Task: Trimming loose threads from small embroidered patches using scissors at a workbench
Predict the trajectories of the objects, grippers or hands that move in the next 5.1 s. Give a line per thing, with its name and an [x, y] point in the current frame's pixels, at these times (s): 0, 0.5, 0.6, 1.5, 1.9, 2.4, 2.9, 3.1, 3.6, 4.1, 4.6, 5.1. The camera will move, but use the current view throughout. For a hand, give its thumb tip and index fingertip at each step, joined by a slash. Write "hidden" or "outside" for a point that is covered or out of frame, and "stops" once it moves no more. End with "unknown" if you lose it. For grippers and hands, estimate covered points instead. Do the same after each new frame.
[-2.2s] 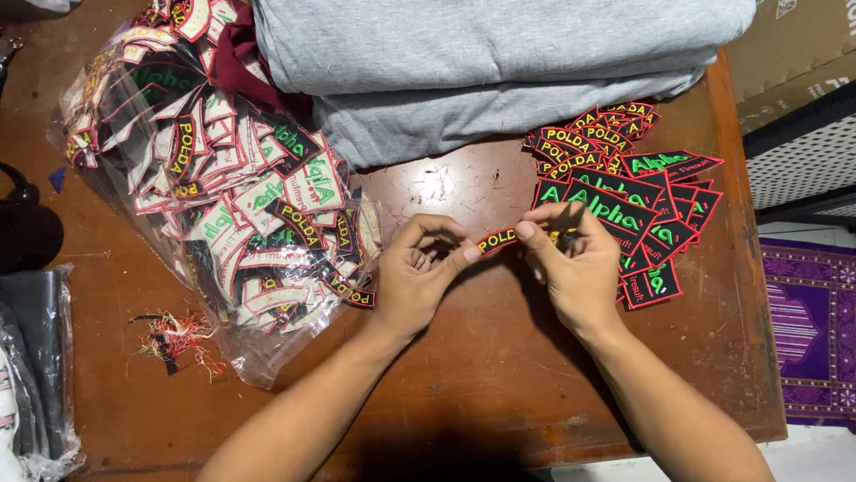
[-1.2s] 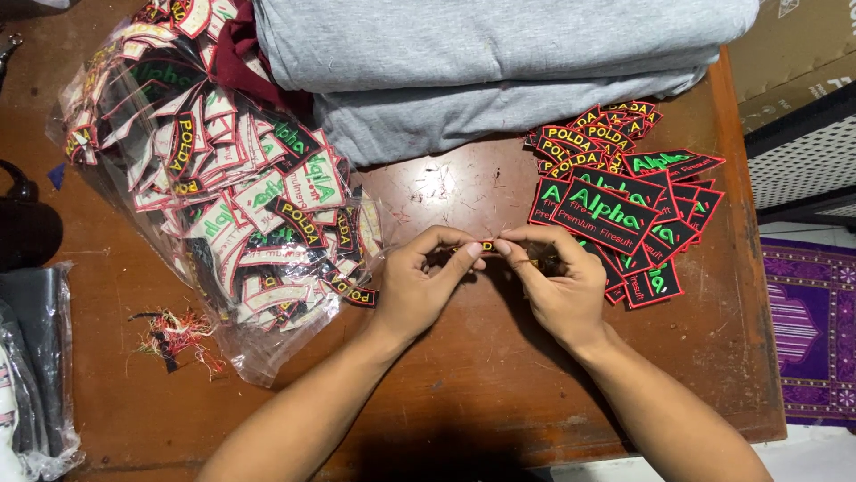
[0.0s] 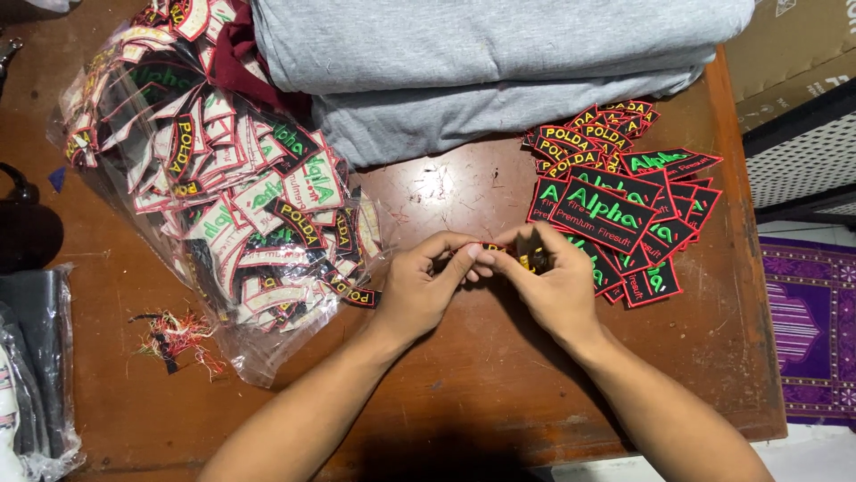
curved black POLDA patch with red border: [487, 248] [482, 244] [482, 244] [484, 248] [486, 250] [479, 254] [466, 246] [464, 244] [464, 247] stops
yellow-handled thread snips: [531, 254] [537, 247] [536, 251] [544, 257] [545, 257] [534, 268] [534, 250] [528, 233] [506, 236] [507, 246] stops
left hand: [477, 247]/[486, 247] [475, 242]/[483, 243] [474, 243]/[483, 244] [479, 248]/[483, 244] [485, 249]/[490, 246] [475, 248]/[484, 243] [463, 234]/[467, 222] [457, 229]/[463, 217] [466, 238]/[473, 237] [455, 234]/[466, 238] [461, 239]/[470, 241] [463, 240]/[470, 240]
right hand: [485, 252]/[495, 240] [498, 241]/[498, 235] [495, 245]/[497, 233] [515, 236]/[505, 238] [508, 238]/[509, 222] [486, 255]/[483, 238] [506, 240]/[505, 233] [532, 236]/[505, 230] [501, 244]/[496, 209] [494, 249]/[483, 236] stops

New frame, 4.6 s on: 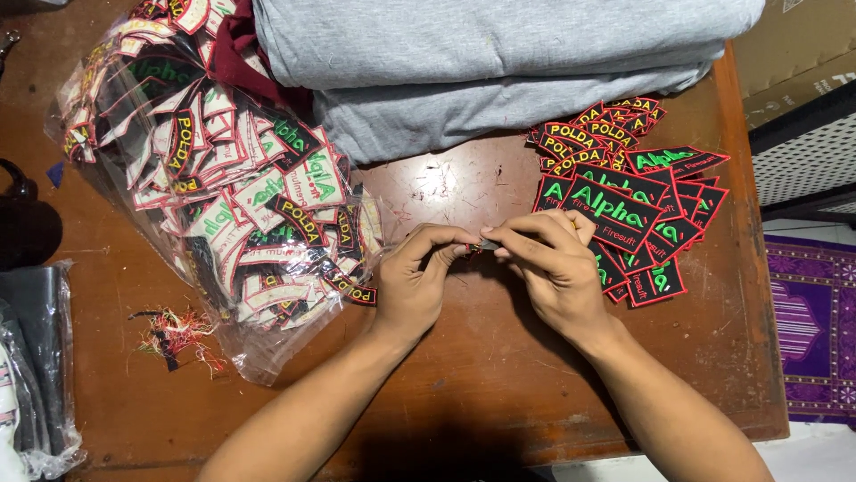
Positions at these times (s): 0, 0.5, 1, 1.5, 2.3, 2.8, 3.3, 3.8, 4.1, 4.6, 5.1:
yellow-handled thread snips: [507, 245] [506, 246] [511, 237] [519, 239] [525, 231] [532, 240] [521, 236] [521, 238] stops
left hand: [465, 238]/[474, 240] [466, 239]/[473, 239] [470, 239]/[475, 235] [481, 246]/[479, 236] [480, 243]/[481, 229] [469, 237]/[474, 221] [472, 242]/[471, 228] [477, 245]/[474, 236] [475, 246]/[461, 229] stops
right hand: [496, 250]/[485, 235] [496, 250]/[485, 237] [505, 242]/[496, 226] [501, 248]/[491, 229] [512, 239]/[503, 214] [521, 232]/[507, 209] [499, 246]/[496, 223] [502, 250]/[498, 231] [500, 250]/[496, 234] [502, 255]/[495, 237] [501, 252]/[494, 240]

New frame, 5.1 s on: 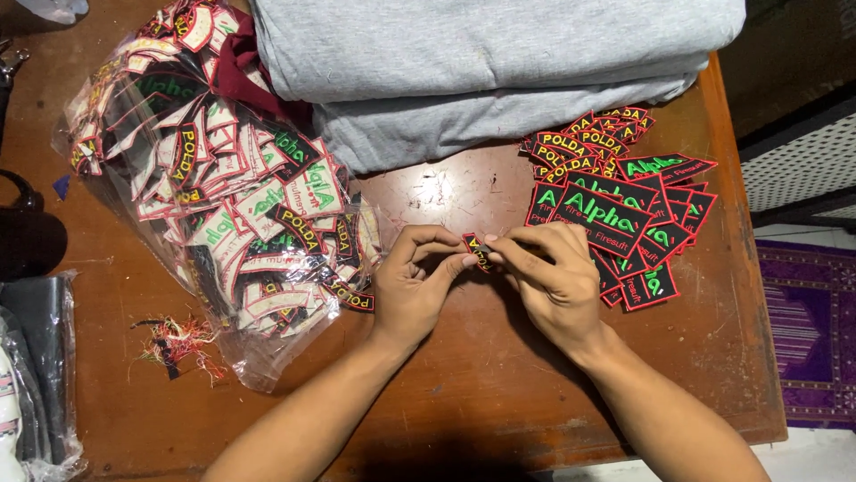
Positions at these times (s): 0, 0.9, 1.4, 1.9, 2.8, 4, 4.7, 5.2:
curved black POLDA patch with red border: [477, 252] [489, 244] [483, 229] [566, 185] hidden hidden hidden hidden
yellow-handled thread snips: [516, 249] [556, 239] [548, 240] [610, 212] [502, 260] [489, 278] [493, 296] [492, 297]
left hand: [473, 254]/[458, 240] [446, 233]/[455, 219] [461, 234]/[464, 222] [462, 238]/[469, 231] [487, 285]/[479, 293] [341, 274]/[328, 263] [370, 292]/[361, 256] [362, 281]/[359, 277]
right hand: [495, 256]/[488, 245] [518, 228]/[518, 232] [506, 230]/[507, 230] [571, 193]/[592, 159] [488, 265]/[480, 248] [464, 271]/[462, 271] [456, 289]/[457, 291] [464, 284]/[466, 286]

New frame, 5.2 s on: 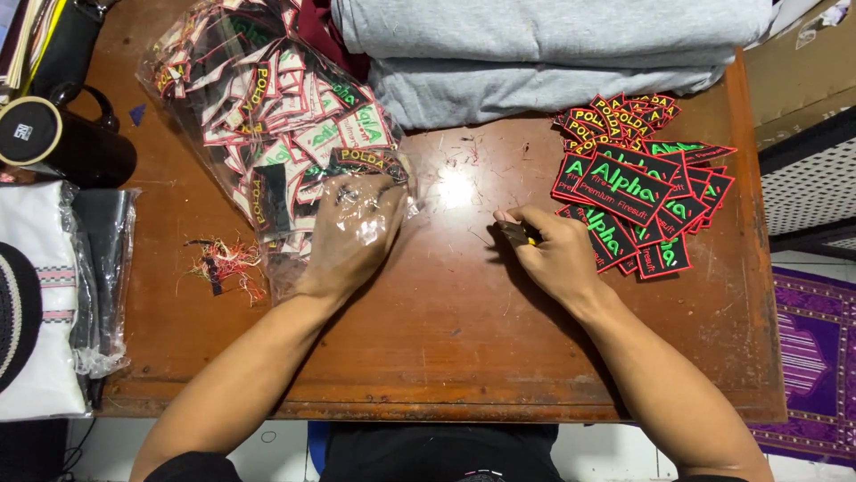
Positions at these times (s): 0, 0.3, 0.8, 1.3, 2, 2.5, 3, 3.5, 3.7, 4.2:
yellow-handled thread snips: [519, 234] [524, 238] [543, 226] [527, 240] [537, 227] [543, 219] [540, 225] [543, 226] [550, 222] [549, 212]
curved black POLDA patch with red border: hidden [429, 230] [488, 229] [485, 259] [480, 219] [493, 225] [498, 243] [483, 231] stops
left hand: [404, 203]/[402, 201] [409, 213]/[404, 233] [475, 218]/[486, 201] [480, 238]/[482, 230] [464, 215]/[467, 203] [485, 236]/[489, 223] [483, 240]/[486, 233] [476, 226]/[477, 224] stops
right hand: [494, 221]/[495, 223] [497, 225]/[490, 231] [506, 214]/[506, 226] [496, 230]/[496, 241] [503, 225]/[500, 230] [515, 208]/[512, 229] [505, 224]/[511, 236] [513, 214]/[509, 230] [533, 207]/[513, 212] [531, 217]/[531, 194]

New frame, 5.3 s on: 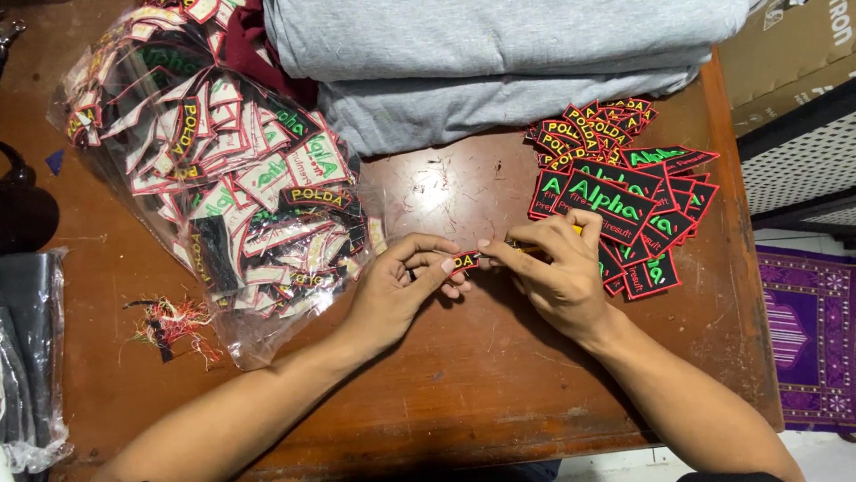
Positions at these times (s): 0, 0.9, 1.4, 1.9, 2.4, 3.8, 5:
yellow-handled thread snips: [519, 249] [511, 256] [507, 262] [506, 265] [502, 267] stops
curved black POLDA patch with red border: [456, 264] [458, 282] stops
left hand: [454, 264]/[457, 246] [455, 279]/[462, 260] [462, 274]/[462, 261] [456, 274]/[457, 261] [457, 276]/[456, 265] [461, 275]/[461, 254] [458, 273]/[457, 248]
right hand: [497, 258]/[485, 247] [492, 263]/[477, 252] [489, 270]/[475, 256] [490, 272]/[475, 261] [493, 273]/[475, 262] [484, 269]/[473, 247] [485, 269]/[472, 258]

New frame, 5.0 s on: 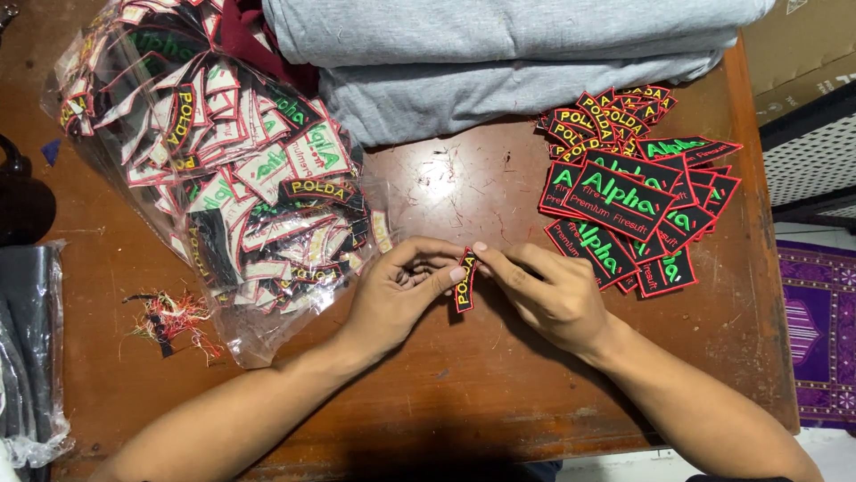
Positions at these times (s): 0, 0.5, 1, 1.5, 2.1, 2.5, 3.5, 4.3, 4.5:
yellow-handled thread snips: [503, 264] [498, 266] [494, 262] [512, 276] [514, 298] [524, 277] [524, 242] [510, 256] [509, 258]
curved black POLDA patch with red border: [464, 283] [462, 284] [457, 280] [461, 289] [462, 291] [460, 290] [437, 262] stops
left hand: [463, 270]/[462, 244] [460, 270]/[461, 254] [459, 267]/[460, 251] [468, 276]/[475, 261] [470, 278]/[475, 267] [469, 278]/[474, 269] [450, 262]/[451, 255] stops
right hand: [491, 266]/[478, 255] [489, 265]/[471, 253] [493, 265]/[479, 245] [493, 275]/[486, 255] [484, 297]/[482, 285] [487, 275]/[480, 264] [531, 245]/[501, 207] [501, 260]/[482, 247] [500, 260]/[477, 247]

